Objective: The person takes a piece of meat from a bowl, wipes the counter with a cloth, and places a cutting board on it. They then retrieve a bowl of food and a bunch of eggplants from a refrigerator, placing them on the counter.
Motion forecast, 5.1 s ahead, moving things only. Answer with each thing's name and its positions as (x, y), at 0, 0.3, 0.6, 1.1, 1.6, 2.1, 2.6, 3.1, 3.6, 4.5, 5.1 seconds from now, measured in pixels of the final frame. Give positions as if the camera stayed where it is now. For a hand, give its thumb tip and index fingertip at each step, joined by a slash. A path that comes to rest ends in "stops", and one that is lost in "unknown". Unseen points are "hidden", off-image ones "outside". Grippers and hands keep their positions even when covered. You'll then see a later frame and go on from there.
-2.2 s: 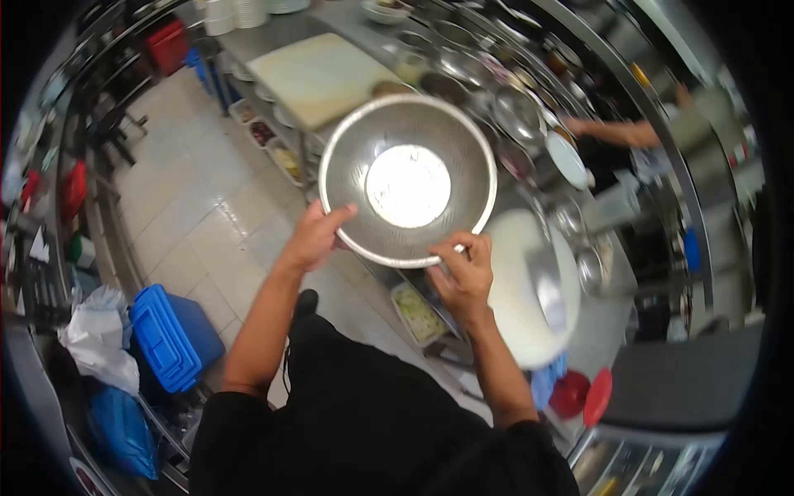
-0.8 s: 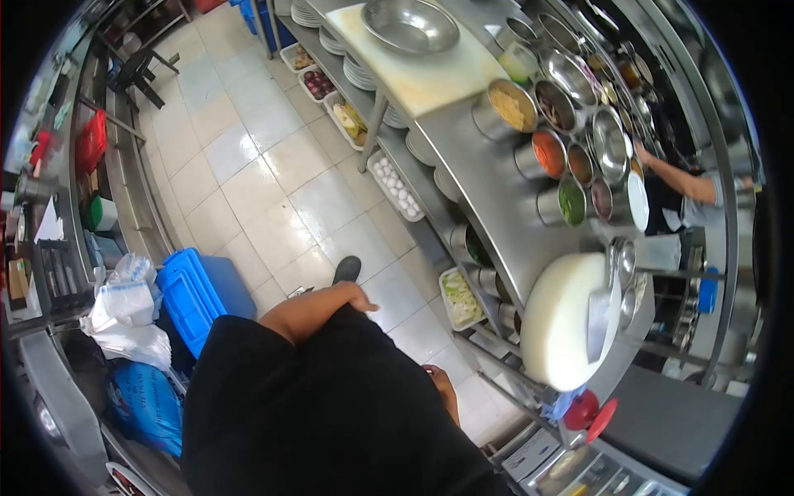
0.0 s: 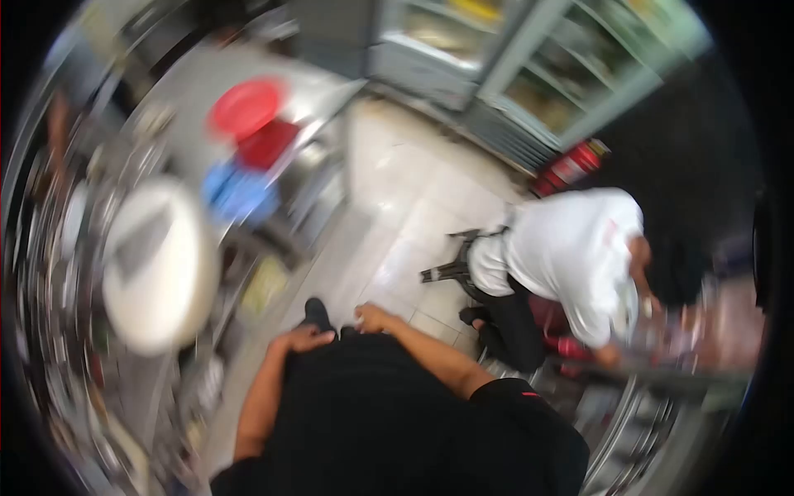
straight-sided steel pot: hidden hidden hidden (569, 34) (569, 34) (569, 34) (569, 34) (569, 34) (569, 32) (476, 77) (262, 285)
glass refrigerator door: (583, 68) (583, 68) (583, 68) (583, 68) (591, 45) (594, 52) (608, 50) outside outside outside hidden
cut eggplant pieces: hidden hidden hidden (574, 30) (574, 30) (574, 30) (574, 30) (574, 30) (574, 28) (479, 73) (266, 287)
left hand: (334, 337)/(323, 344) (382, 279)/(358, 284) (404, 207)/(391, 210) (436, 151)/(429, 152) (461, 139)/(452, 142) (469, 143)/(460, 139) (495, 129)/(488, 120) (510, 111)/(503, 91) (468, 77)/(457, 72) (416, 113)/(396, 115) (352, 317)/(346, 333)
right hand: (359, 328)/(359, 317) (402, 245)/(399, 239) (474, 162)/(474, 163) (599, 117)/(591, 119) (625, 106)/(618, 110) (626, 120)/(618, 123) (602, 147)/(589, 141) (578, 65)/(570, 69) (581, 35)/(581, 41) (494, 71)/(482, 64) (266, 235)/(257, 232)

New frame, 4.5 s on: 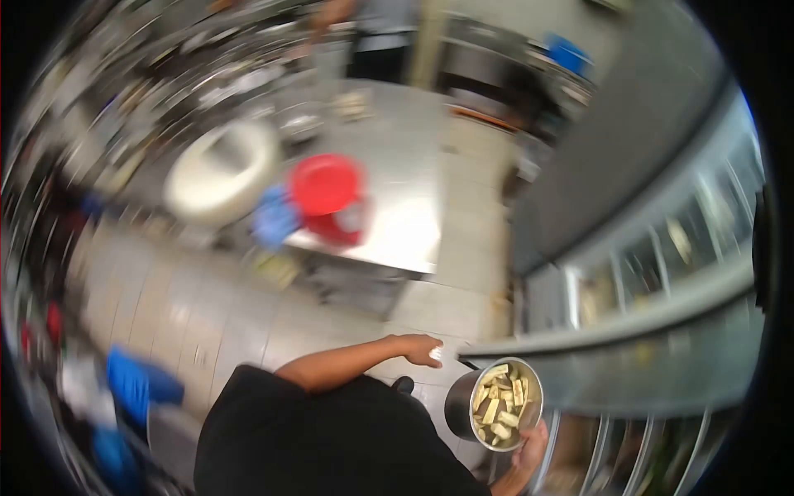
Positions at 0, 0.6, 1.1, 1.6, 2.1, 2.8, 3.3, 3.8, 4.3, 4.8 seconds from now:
steel colander bowl: hidden (116, 165) (116, 165) (116, 165) (114, 171) (100, 163) (96, 158) stops
straight-sided steel pot: (495, 403) (196, 271) (120, 220) (103, 141) (109, 158) (100, 151) (100, 147) (98, 137) stops
cut eggplant pieces: (502, 404) (194, 274) (119, 220) (101, 141) (110, 172) (101, 165) stops
left hand: (429, 357)/(427, 338) (225, 351)/(220, 349) (141, 276)/(147, 280) (97, 215)/(101, 214) (96, 166)/(102, 166) (89, 158)/(93, 159) (92, 148)/(94, 149) (91, 146)/(90, 136) (86, 143)/(90, 140) (85, 146)/(88, 144)
right hand: (512, 419)/(517, 402) (211, 263)/(212, 256) (130, 210)/(132, 206) (104, 134)/(105, 133) (119, 143)/(124, 143) (108, 138)/(112, 144) (107, 134)/(110, 135) (108, 117)/(108, 124) (101, 119)/(104, 120) (96, 131)/(97, 127)

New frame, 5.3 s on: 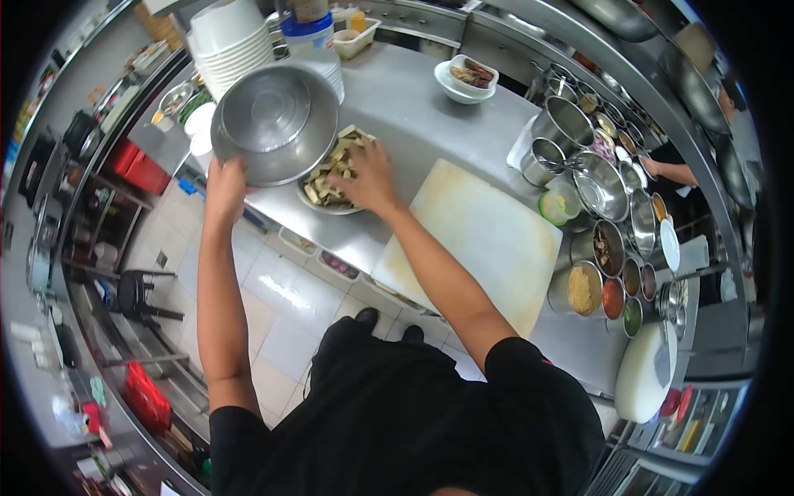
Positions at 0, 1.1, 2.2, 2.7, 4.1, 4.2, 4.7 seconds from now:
straight-sided steel pot: (274, 125) (486, 201) (560, 268) hidden hidden hidden hidden
left hand: (240, 160)/(243, 150) (380, 138)/(371, 118) (535, 299)/(546, 276) (548, 450)/(555, 436) (628, 495)/(625, 491) outside/(621, 495) outside
right hand: (336, 175)/(353, 146) (502, 226)/(501, 237) (627, 443)/(611, 450) unknown

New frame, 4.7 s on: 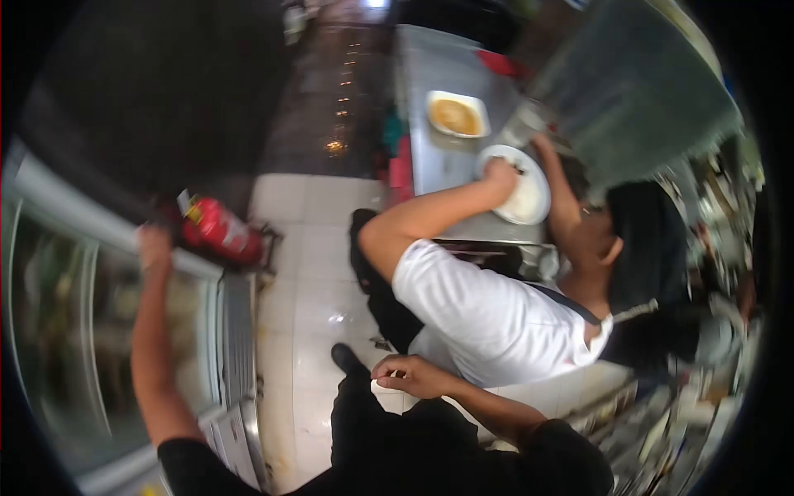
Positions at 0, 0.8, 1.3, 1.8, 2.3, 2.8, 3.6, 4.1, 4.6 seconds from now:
glass refrigerator door: (105, 335) (119, 320) (239, 399) outside hidden hidden hidden hidden hidden
left hand: (169, 246)/(165, 238) (218, 244)/(212, 241) (313, 341)/(306, 338) (382, 430)/(366, 435) (373, 485)/(353, 482) (288, 495)/(292, 490) (50, 382)/(51, 384) (50, 370)/(51, 374) (50, 381)/(48, 388)
right hand: (381, 384)/(381, 381) (390, 394)/(401, 388) (435, 404)/(443, 395) (403, 419)/(405, 413) (294, 480)/(295, 471) (92, 411)/(94, 409) (50, 369)/(49, 358) (56, 375)/(51, 363) (49, 364)/(48, 355)

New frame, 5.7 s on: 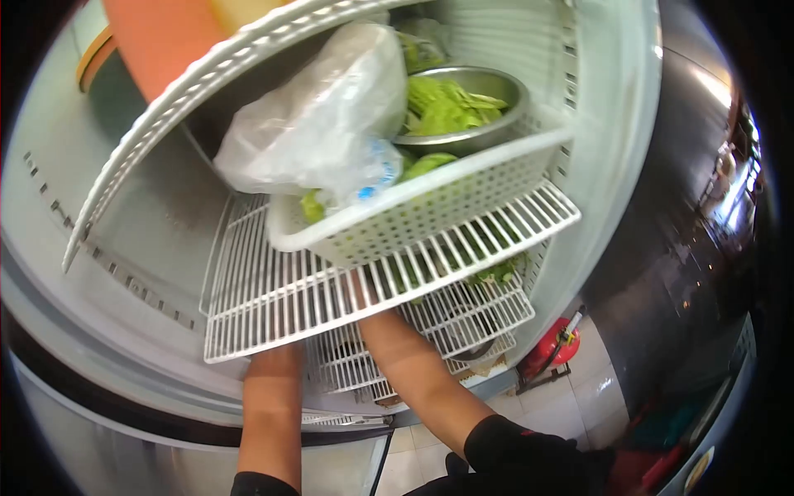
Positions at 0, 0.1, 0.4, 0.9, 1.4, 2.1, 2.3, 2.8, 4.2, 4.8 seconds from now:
bunch of purple eggplants: hidden hidden hidden (331, 311) (329, 304) (367, 417) (385, 439) outside hidden hidden
left hand: (293, 275)/(271, 266) (296, 272)/(272, 263) (302, 263)/(275, 250) (315, 301)/(287, 298) (314, 305)/(298, 304) (372, 446)/(326, 415) (393, 475)/(337, 435) outside unknown
right hand: (328, 244)/(334, 234) (330, 246)/(336, 236) (331, 243)/(335, 231) (332, 297)/(361, 268) (321, 297)/(360, 269) (383, 445)/(422, 392) (403, 470)/(447, 418) outside unknown

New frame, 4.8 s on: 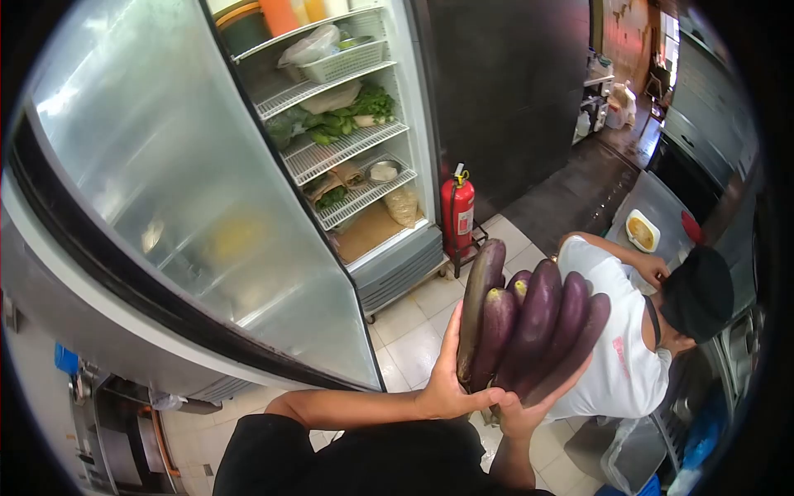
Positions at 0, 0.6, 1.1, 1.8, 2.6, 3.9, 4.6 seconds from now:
glass refrigerator door: (186, 211) (518, 331) stops
bunch of purple eggplants: (527, 329) (619, 454) hidden hidden hidden hidden hidden
left hand: (504, 390)/(462, 300) (597, 460)/(624, 387) outside unknown
right hand: (521, 388)/(595, 319) (548, 493)/outside unknown

